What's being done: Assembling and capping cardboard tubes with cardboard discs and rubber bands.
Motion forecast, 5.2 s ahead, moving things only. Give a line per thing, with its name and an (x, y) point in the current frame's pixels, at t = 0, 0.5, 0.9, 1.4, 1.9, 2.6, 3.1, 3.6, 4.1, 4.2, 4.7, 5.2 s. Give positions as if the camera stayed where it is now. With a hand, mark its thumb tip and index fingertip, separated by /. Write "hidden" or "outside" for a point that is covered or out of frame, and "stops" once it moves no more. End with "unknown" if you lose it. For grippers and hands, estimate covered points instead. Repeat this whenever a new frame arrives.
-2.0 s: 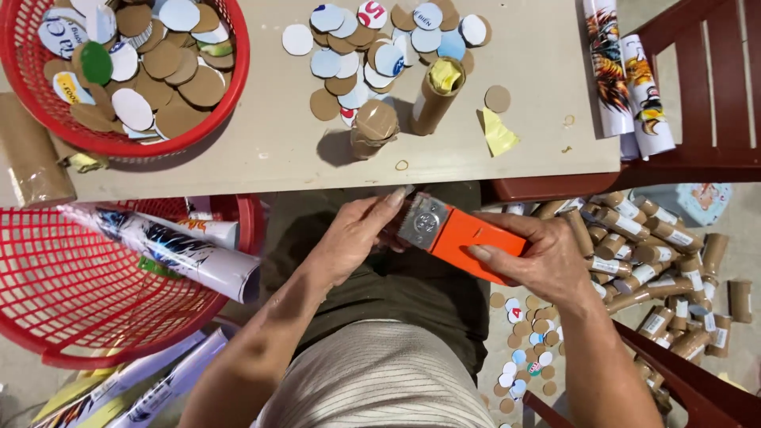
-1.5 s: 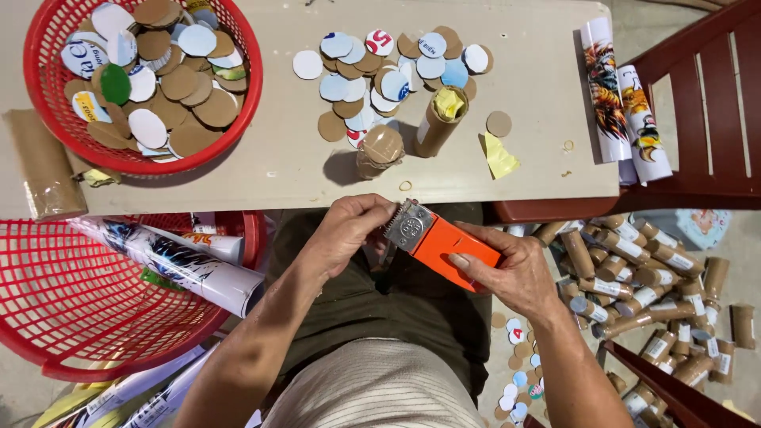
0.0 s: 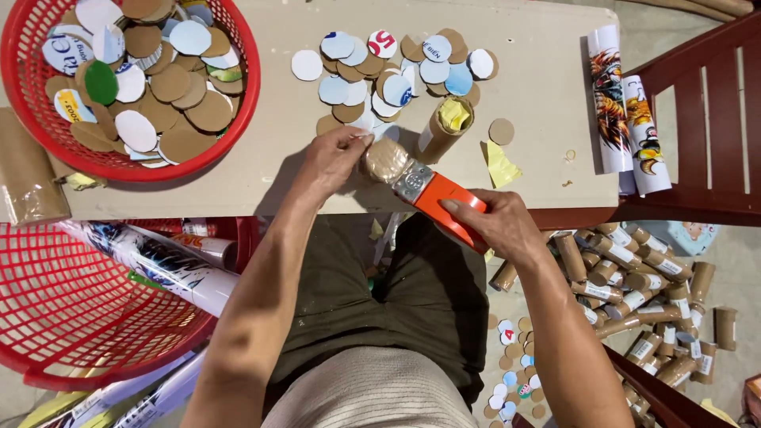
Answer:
orange tape dispenser: (442, 202) (447, 196) (522, 185) (555, 149) stops
capped brown cardboard tube: (384, 163) (394, 161) (386, 163) (406, 182) (446, 267) (430, 238) (531, 293) (543, 302) (555, 286) stops
cardboard tube with yellow paper stuffing: (444, 131) (444, 131) (444, 131) (444, 131) (444, 131) (444, 131) (444, 131) (444, 131) (444, 131) (444, 131) (434, 129) (392, 160)
brown cardboard disc: (327, 125) (327, 125) (327, 125) (327, 125) (327, 125) (327, 125) (327, 125) (327, 125) (327, 125) (327, 125) (327, 125) (316, 143)
left hand: (369, 140)/(369, 144) (419, 167)/(397, 138) (411, 164)/(378, 134) (431, 205)/(396, 159) (435, 323)/(448, 303) (413, 285)/(406, 263) (362, 254)/(369, 247) (324, 239)/(331, 239) (337, 241)/(341, 231) (333, 239)/(331, 225) (333, 138)/(312, 103) (328, 156)/(299, 129)
right hand: (448, 205)/(458, 210) (442, 207)/(469, 209) (505, 202)/(534, 196) (486, 201)/(539, 163) (471, 236)/(458, 198) (468, 218)/(471, 182) (568, 310)/(542, 313) (566, 319)/(549, 326) (501, 242)/(512, 226) (471, 218)/(481, 199) (402, 156)/(431, 129) (367, 181)/(392, 145)

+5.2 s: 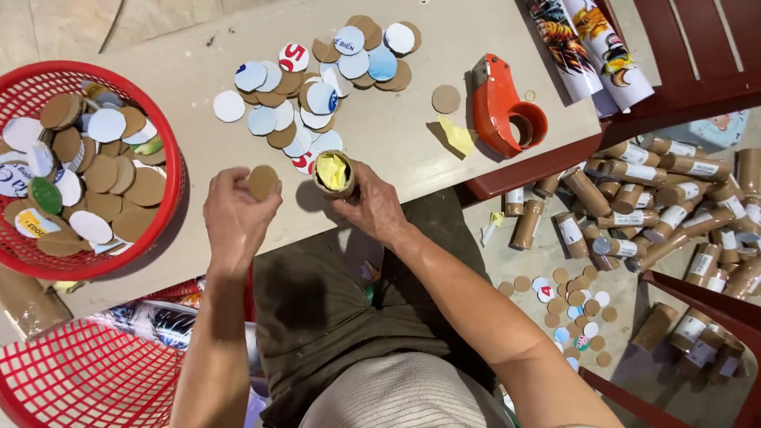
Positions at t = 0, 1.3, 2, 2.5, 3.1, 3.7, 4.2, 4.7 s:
orange tape dispenser: (504, 109) (504, 109) (476, 176) (434, 261) (423, 288) (422, 270) (455, 198) (409, 189)
brown cardboard disc: (263, 182) (341, 167) stops
left hand: (280, 190)/(246, 173) (316, 186)/(293, 152) (366, 258)/(372, 236) (368, 241)/(384, 245) (364, 262)/(378, 272) (360, 246)/(366, 261) (289, 125)/(296, 148) (321, 152)/(326, 172)
right hand: (328, 201)/(342, 158) (450, 154)/(498, 120) (499, 208)/(520, 161) (461, 305)/(456, 231) (438, 300)/(433, 254) (434, 289)/(433, 243) (461, 207)/(471, 190) (409, 198)/(448, 180)

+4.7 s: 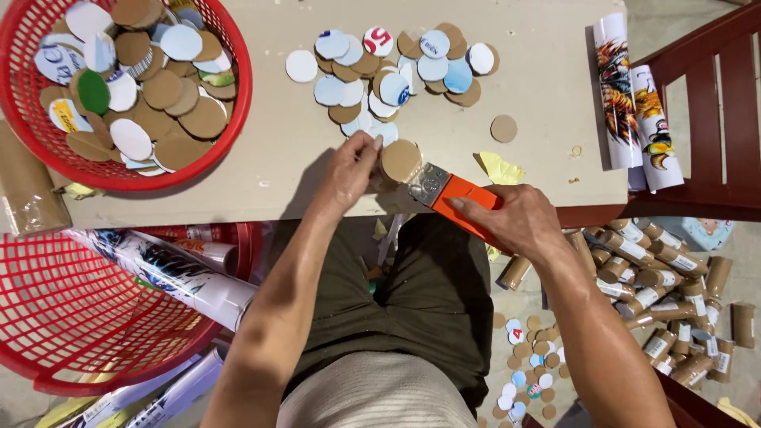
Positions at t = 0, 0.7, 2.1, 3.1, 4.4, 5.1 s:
orange tape dispenser: (455, 199) (458, 183) (523, 201) (461, 189) (563, 153) (563, 153)
cardboard tube with yellow paper stuffing: (396, 168) (402, 164) (409, 170) (401, 167) (426, 214) (413, 170)
brown cardboard disc: (401, 159) (403, 158) (418, 156) (403, 163) hidden hidden
left hand: (381, 139)/(377, 159) (425, 165)/(403, 130) (380, 118)/(380, 126) (424, 162)/(401, 142) (431, 253)/(401, 208) (430, 177)/(411, 142)
right hand: (458, 207)/(492, 200) (469, 186)/(479, 190) (528, 205)/(532, 187) (454, 201)/(480, 197) (463, 159)/(457, 144) (485, 133)/(501, 115)

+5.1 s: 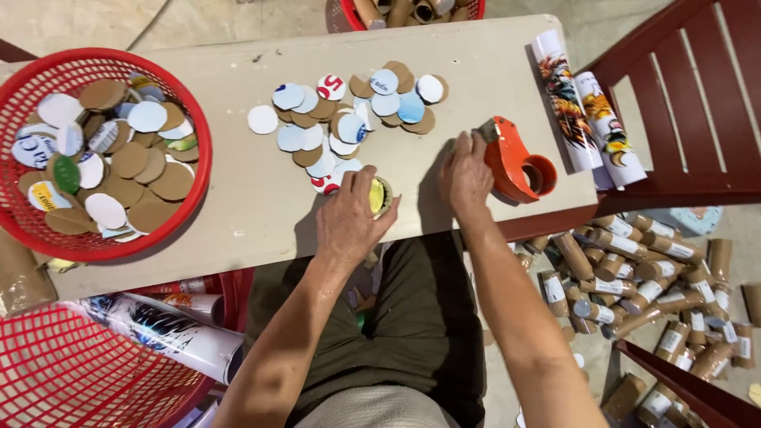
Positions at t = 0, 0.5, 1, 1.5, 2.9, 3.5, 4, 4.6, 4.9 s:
grey-brown cardboard disc: (445, 157) (431, 161) (374, 188) (372, 191) (402, 171) (378, 192) stops
left hand: (395, 203)/(372, 172) (396, 221)/(363, 162) (386, 211)/(360, 170) (384, 216)/(356, 172) (382, 193)/(379, 169) (358, 184)/(376, 162) (352, 182)/(368, 160) (392, 218)/(366, 162) (376, 240)/(337, 177)
right hand: (447, 153)/(461, 134) (442, 155)/(440, 153) (385, 174)/(384, 170) (387, 171)/(386, 168) (415, 178)/(407, 171) (390, 188)/(393, 175) (399, 186)/(397, 171) (402, 187)/(398, 173) (471, 165)/(489, 152)

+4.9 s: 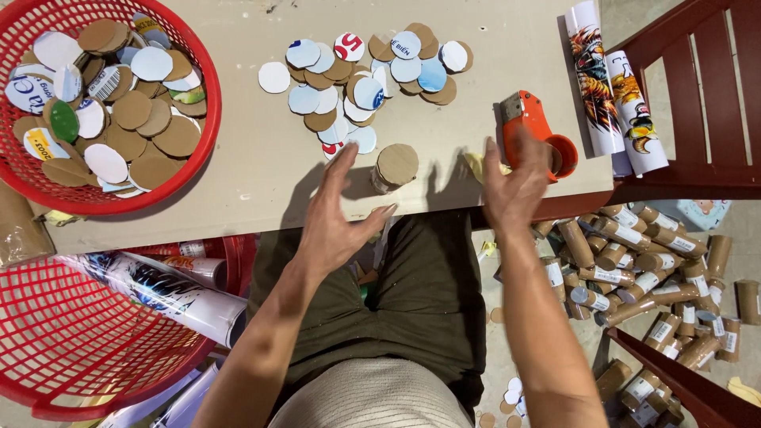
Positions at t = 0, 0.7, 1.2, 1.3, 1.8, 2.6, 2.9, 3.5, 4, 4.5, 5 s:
orange tape dispenser: (533, 136) (521, 158) (455, 261) (448, 264) (485, 209) (447, 195) (454, 201) (462, 217) (472, 205) (523, 234) (476, 242)
cardboard tube with yellow paper stuffing: (392, 170) (392, 170) (392, 170) (392, 170) (392, 170) (392, 170) (404, 160) (405, 170) (398, 179) (408, 159) (408, 159)
grey-brown cardboard disc: (397, 163) (397, 163) (397, 163) (397, 163) (397, 163) (397, 163) (407, 154) (406, 167) (401, 175) (414, 152) (414, 152)
left hand: (390, 216)/(353, 146) (403, 249)/(404, 217) (407, 225)/(416, 232) (404, 226)/(412, 235) (371, 113)/(378, 125) (375, 144)/(381, 146) (440, 180)/(396, 112) (428, 173)/(400, 141) (416, 177)/(385, 137) (424, 213)/(407, 110) (415, 213)/(434, 218)
right hand: (491, 143)/(510, 131) (510, 194)/(559, 149) (472, 306)/(488, 232) (462, 305)/(477, 235) (500, 226)/(508, 212) (459, 206)/(463, 205) (459, 208)/(456, 210) (458, 218)/(465, 220) (453, 219)/(486, 208) (522, 244)/(529, 222) (485, 264)/(497, 223)

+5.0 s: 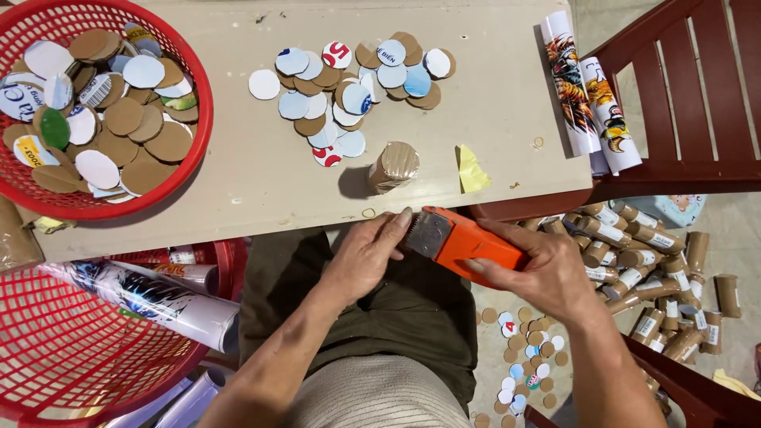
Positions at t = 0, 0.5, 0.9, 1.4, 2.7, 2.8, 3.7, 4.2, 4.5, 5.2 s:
orange tape dispenser: (464, 244) (466, 240) (486, 215) (493, 217) (446, 215) (448, 215) (451, 224) (502, 197) (505, 149) (550, 173)
cardboard tube with yellow paper stuffing: (394, 168) (394, 168) (394, 168) (394, 168) (400, 170) (404, 170) (400, 174) (398, 183) (389, 177) (430, 279)
grey-brown cardboard disc: (400, 159) (400, 159) (400, 159) (400, 159) (402, 167) (406, 168) (403, 172) (403, 180) (393, 173) hidden
left hand: (406, 217)/(425, 222) (397, 199)/(403, 199) (394, 145)/(399, 150) (379, 127)/(384, 133) (429, 174)/(405, 146) (431, 176)/(406, 150) (423, 176)/(402, 153) (413, 193)/(383, 160) (415, 179)/(389, 160) (405, 303)/(388, 228)
right hand: (476, 266)/(486, 226) (478, 258)/(479, 229) (499, 229)/(498, 210) (504, 232)/(505, 216) (456, 223)/(451, 219) (456, 223)/(451, 219) (454, 226)/(458, 226) (484, 191)/(507, 192) (489, 167)/(516, 144) (445, 249)/(435, 222)

